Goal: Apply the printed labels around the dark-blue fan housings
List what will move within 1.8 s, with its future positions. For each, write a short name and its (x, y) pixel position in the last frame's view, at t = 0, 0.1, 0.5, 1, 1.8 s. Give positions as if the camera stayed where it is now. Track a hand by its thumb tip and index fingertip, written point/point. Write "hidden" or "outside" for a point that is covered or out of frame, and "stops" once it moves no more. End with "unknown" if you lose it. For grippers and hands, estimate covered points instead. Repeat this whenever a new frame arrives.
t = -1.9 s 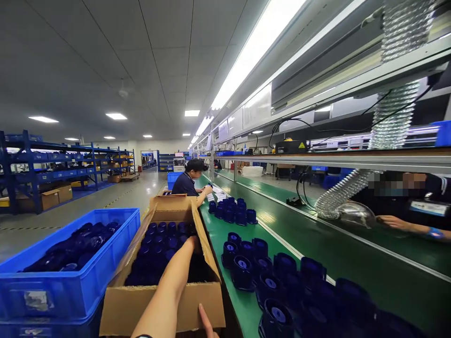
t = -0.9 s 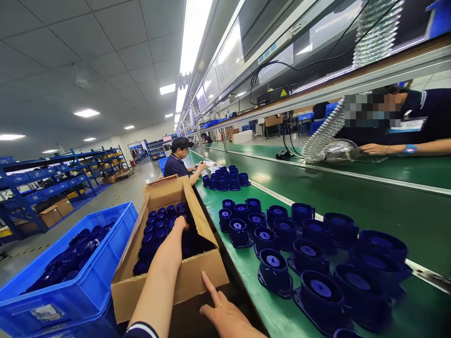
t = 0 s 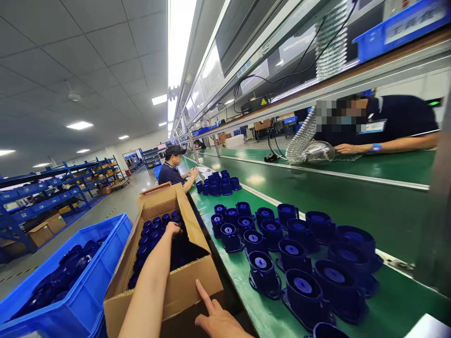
left hand: (181, 228)/(178, 228) (177, 226)/(174, 226) (173, 243)/(171, 239) (171, 244)/(169, 242) (173, 232)/(170, 228)
right hand: outside/(198, 333) (211, 337)/(197, 335) outside/(196, 332) outside outside/(199, 335)

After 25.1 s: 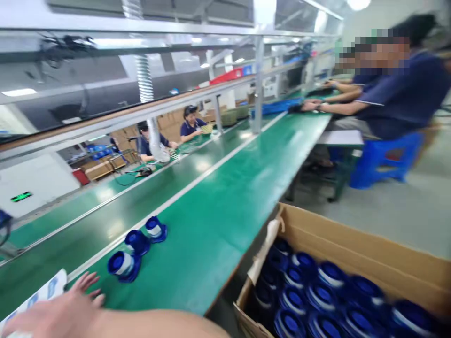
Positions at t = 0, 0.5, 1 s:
dark-blue fan housing with white label: (156, 229) (165, 234) (159, 258)

